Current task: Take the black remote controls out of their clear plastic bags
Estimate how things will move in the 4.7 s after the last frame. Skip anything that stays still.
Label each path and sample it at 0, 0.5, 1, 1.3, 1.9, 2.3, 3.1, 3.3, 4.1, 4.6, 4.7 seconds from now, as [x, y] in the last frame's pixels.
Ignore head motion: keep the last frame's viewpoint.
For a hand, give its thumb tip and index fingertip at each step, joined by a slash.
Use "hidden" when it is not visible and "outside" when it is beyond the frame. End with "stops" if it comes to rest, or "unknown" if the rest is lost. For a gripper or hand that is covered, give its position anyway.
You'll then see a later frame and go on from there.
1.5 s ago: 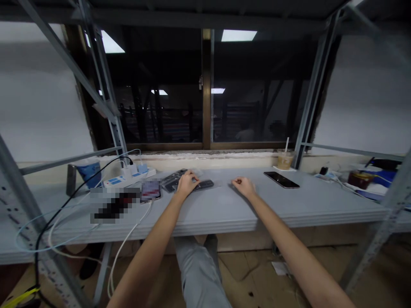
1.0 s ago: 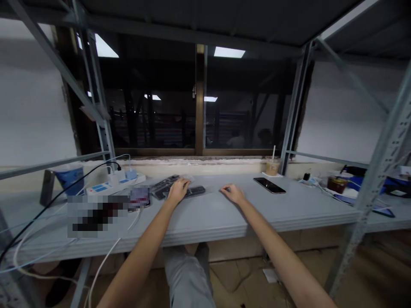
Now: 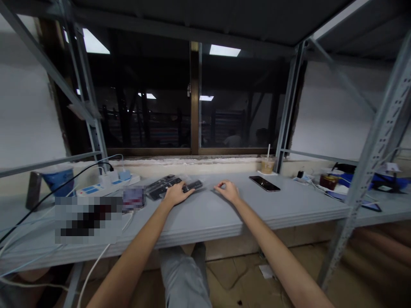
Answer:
left hand: [194, 190]/[187, 187] [198, 195]/[192, 191] [198, 196]/[193, 190] [198, 199]/[193, 189] [198, 198]/[193, 191] [198, 196]/[193, 189] [195, 189]/[190, 184] [195, 191]/[190, 186] [195, 190]/[191, 186] [194, 195]/[192, 187] [195, 195]/[193, 188]
right hand: [215, 187]/[217, 189] [213, 190]/[214, 192] [214, 191]/[214, 192] [216, 187]/[214, 187] [215, 192]/[213, 192] [210, 187]/[209, 189] [206, 182]/[205, 188] [205, 183]/[206, 191] [204, 183]/[204, 188] [204, 185]/[204, 189] [204, 186]/[206, 191]

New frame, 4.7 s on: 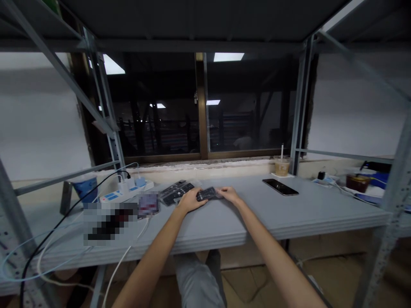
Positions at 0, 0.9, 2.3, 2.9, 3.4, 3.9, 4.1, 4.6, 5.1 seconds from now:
black remote control: [200, 196] [202, 189] [215, 191] [209, 194] stops
clear plastic bag: [203, 195] [202, 188] [201, 185] [202, 185] [207, 187] [215, 185] [214, 183] [226, 186] [235, 187]
left hand: [206, 200]/[205, 192] [202, 195]/[201, 186] [195, 186]/[195, 185] [197, 189]/[196, 186] [200, 194]/[200, 187] [193, 192]/[195, 188] [194, 191]/[195, 190] [193, 186]/[188, 184] [184, 195]/[182, 191]
right hand: [215, 190]/[218, 196] [217, 184]/[216, 186] [232, 184]/[230, 184] [223, 190]/[221, 191] [215, 185]/[218, 180] [226, 182]/[233, 177] [223, 180]/[227, 178] [232, 186]/[230, 183] [239, 182]/[238, 177]

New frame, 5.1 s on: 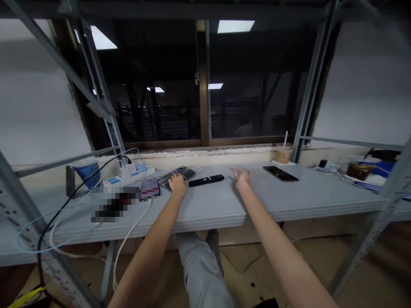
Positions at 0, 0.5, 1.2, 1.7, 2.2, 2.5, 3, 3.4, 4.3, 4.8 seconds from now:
black remote control: [180, 179] [182, 172] [201, 176] [204, 176] [198, 178] [197, 179] [202, 175] stops
clear plastic bag: [180, 179] [183, 171] [204, 174] [206, 174] [199, 176] [198, 177] [201, 174] stops
left hand: [185, 180]/[182, 177] [186, 172]/[181, 166] [203, 181]/[203, 171] [202, 181]/[203, 171] [201, 182]/[201, 175] [207, 181]/[203, 175] [208, 179]/[207, 171] stops
right hand: [239, 169]/[238, 164] [239, 168]/[227, 167] [221, 168]/[222, 164] [223, 169]/[220, 169] [217, 171]/[212, 170] [218, 172]/[215, 172] [217, 172]/[216, 173] stops

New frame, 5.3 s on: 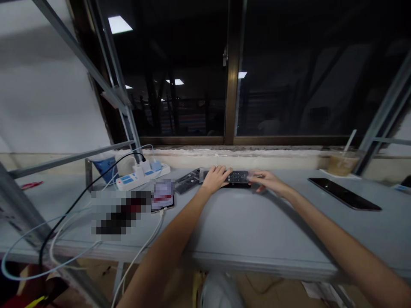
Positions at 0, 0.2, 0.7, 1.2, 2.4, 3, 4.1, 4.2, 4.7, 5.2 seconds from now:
black remote control: [229, 177] [230, 177] [259, 172] [242, 185] [232, 192] [236, 194] [232, 192] stops
clear plastic bag: [225, 177] [225, 176] [224, 175] [224, 172] [222, 170] [230, 176] [265, 178] [264, 179] [264, 179] [270, 177]
left hand: [228, 183]/[231, 170] [226, 182]/[228, 169] [219, 173]/[217, 170] [215, 173]/[215, 173] [218, 171]/[216, 169] [234, 180]/[230, 176] [244, 188]/[239, 181] [242, 184]/[239, 179] [204, 172]/[202, 170] [208, 177]/[204, 172]
right hand: [248, 178]/[245, 179] [251, 178]/[248, 178] [282, 163]/[272, 166] [260, 171]/[255, 175] [245, 185]/[255, 195] [241, 183]/[238, 171] [260, 183]/[268, 180] [260, 183]/[269, 177] [257, 178]/[256, 172] [254, 184]/[247, 183]

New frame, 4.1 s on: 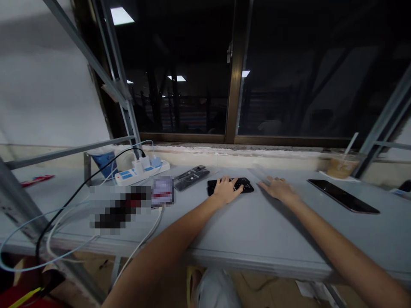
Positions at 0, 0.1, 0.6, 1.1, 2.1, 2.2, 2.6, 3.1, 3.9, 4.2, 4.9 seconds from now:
black remote control: [192, 179] [192, 179] [191, 178] [192, 178] [193, 177] [193, 178] [193, 178] [193, 178] [209, 170] [220, 174] [228, 174]
clear plastic bag: [192, 179] [192, 179] [191, 178] [192, 178] [193, 177] [193, 178] [193, 178] [193, 178] [211, 168] [224, 173] [228, 174]
left hand: [244, 187]/[238, 180] [242, 183]/[239, 177] [204, 170]/[202, 168] [208, 175]/[204, 169] [207, 175]/[205, 170] [207, 175]/[205, 170] [207, 175]/[205, 169] [208, 175]/[204, 170] [220, 168]/[216, 156] [231, 177]/[230, 165] [240, 184]/[242, 169]
right hand: [260, 183]/[267, 179] [259, 182]/[268, 177] [257, 178]/[256, 172] [254, 183]/[246, 182] [253, 187]/[247, 189] [253, 187]/[247, 189] [254, 187]/[246, 188] [255, 186]/[244, 185] [255, 174]/[250, 169] [252, 169]/[250, 170] [247, 174]/[243, 178]

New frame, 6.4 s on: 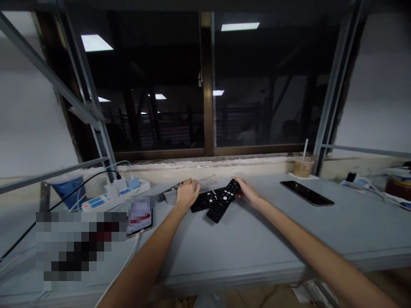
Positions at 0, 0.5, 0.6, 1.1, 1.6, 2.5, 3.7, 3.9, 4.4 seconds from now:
black remote control: [223, 201] [215, 210] [216, 210] [218, 211] [215, 211] stops
clear plastic bag: [187, 188] [186, 190] [186, 191] [188, 193] [186, 190] [184, 193] [185, 193] [184, 193] [209, 184]
left hand: [198, 184]/[196, 186] [197, 185]/[194, 188] [197, 185]/[194, 189] [200, 189]/[197, 192] [195, 184]/[193, 187] [194, 188]/[192, 192] [196, 189]/[194, 192] [196, 188]/[193, 190] [215, 188]/[213, 179]
right hand: [234, 180]/[230, 183] [227, 194]/[232, 195] [227, 196]/[232, 198] [227, 200]/[225, 192] [225, 215]/[218, 193] [228, 209]/[224, 187] unknown

